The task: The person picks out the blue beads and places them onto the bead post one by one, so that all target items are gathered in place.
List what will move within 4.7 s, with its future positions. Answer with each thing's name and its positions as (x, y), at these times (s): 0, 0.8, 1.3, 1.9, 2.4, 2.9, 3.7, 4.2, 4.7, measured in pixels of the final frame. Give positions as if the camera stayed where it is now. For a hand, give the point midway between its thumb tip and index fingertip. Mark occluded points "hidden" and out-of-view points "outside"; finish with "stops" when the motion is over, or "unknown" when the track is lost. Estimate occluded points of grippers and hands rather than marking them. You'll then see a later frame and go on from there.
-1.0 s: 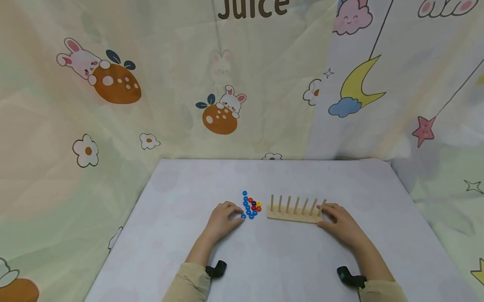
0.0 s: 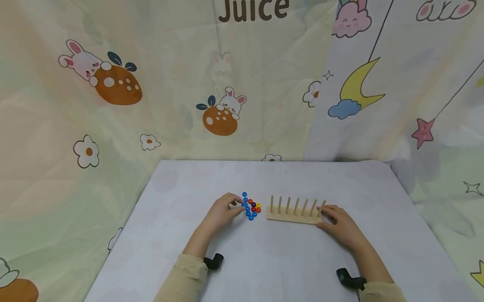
blue bead: (244, 206) (268, 191) (273, 194) (273, 199) (273, 204) (272, 208) stops
left hand: (245, 207) (270, 194) (275, 197) (275, 201) (275, 206) (274, 210) (272, 212) (272, 210) (258, 198)

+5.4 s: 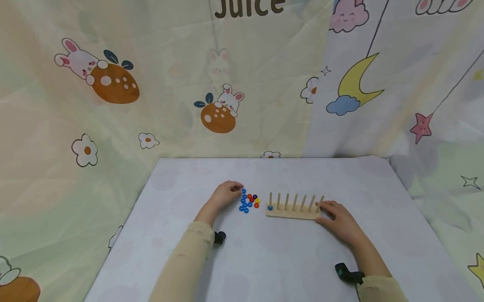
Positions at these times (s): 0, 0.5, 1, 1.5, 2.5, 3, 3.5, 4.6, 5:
blue bead: (244, 191) (244, 191) (243, 190) (243, 189) (252, 180) (267, 185) (271, 190) (271, 199) (271, 202)
left hand: (244, 190) (245, 191) (245, 192) (245, 191) (255, 183) (270, 188) (274, 193) (274, 200) (273, 204)

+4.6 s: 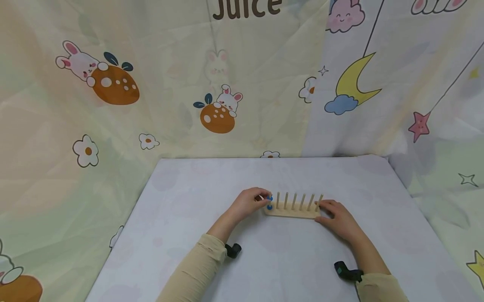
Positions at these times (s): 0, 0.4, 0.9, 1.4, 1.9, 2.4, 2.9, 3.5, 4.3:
left hand: (273, 200) (273, 204) (272, 207) (270, 206) (256, 201) (242, 202) (242, 208) stops

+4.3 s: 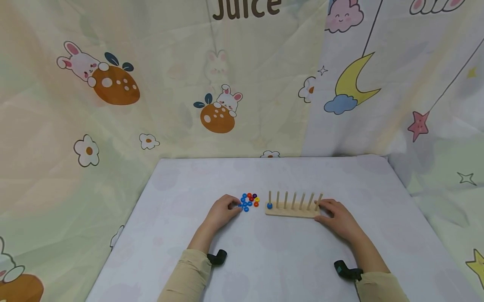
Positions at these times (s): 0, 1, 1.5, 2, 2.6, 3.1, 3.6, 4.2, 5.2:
blue bead: (240, 205) (244, 192) (248, 186) (255, 183) (266, 186) (270, 188) (270, 190) (271, 195) (270, 201)
left hand: (242, 207) (245, 193) (250, 189) (258, 186) (269, 189) (273, 191) (273, 193) (273, 196) (271, 202)

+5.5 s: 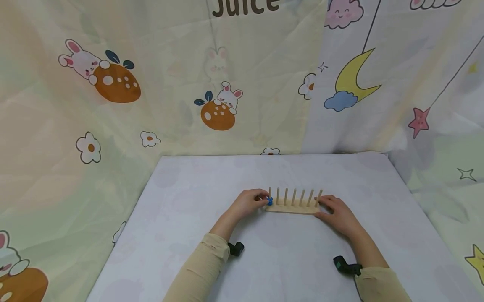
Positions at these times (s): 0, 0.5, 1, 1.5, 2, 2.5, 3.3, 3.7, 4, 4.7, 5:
blue bead: (243, 197) (243, 197) (243, 197) (243, 197) (243, 197) (243, 196) (243, 194) (243, 193) (245, 191) (252, 187) (256, 185)
left hand: (271, 200) (271, 201) (260, 195) (244, 191) (243, 194) (244, 197) (245, 195) (244, 195) (246, 194) (254, 190) (258, 188)

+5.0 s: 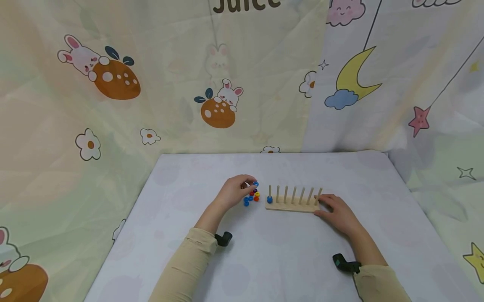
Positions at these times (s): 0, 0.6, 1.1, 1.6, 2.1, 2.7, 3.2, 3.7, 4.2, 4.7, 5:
blue bead: (256, 183) (267, 184) (269, 183) (270, 186) (270, 188) (270, 193) stops
left hand: (258, 186) (268, 185) (272, 186) (274, 188) (273, 190) (273, 195) (272, 198) (268, 196) (254, 193) (247, 197) (246, 198)

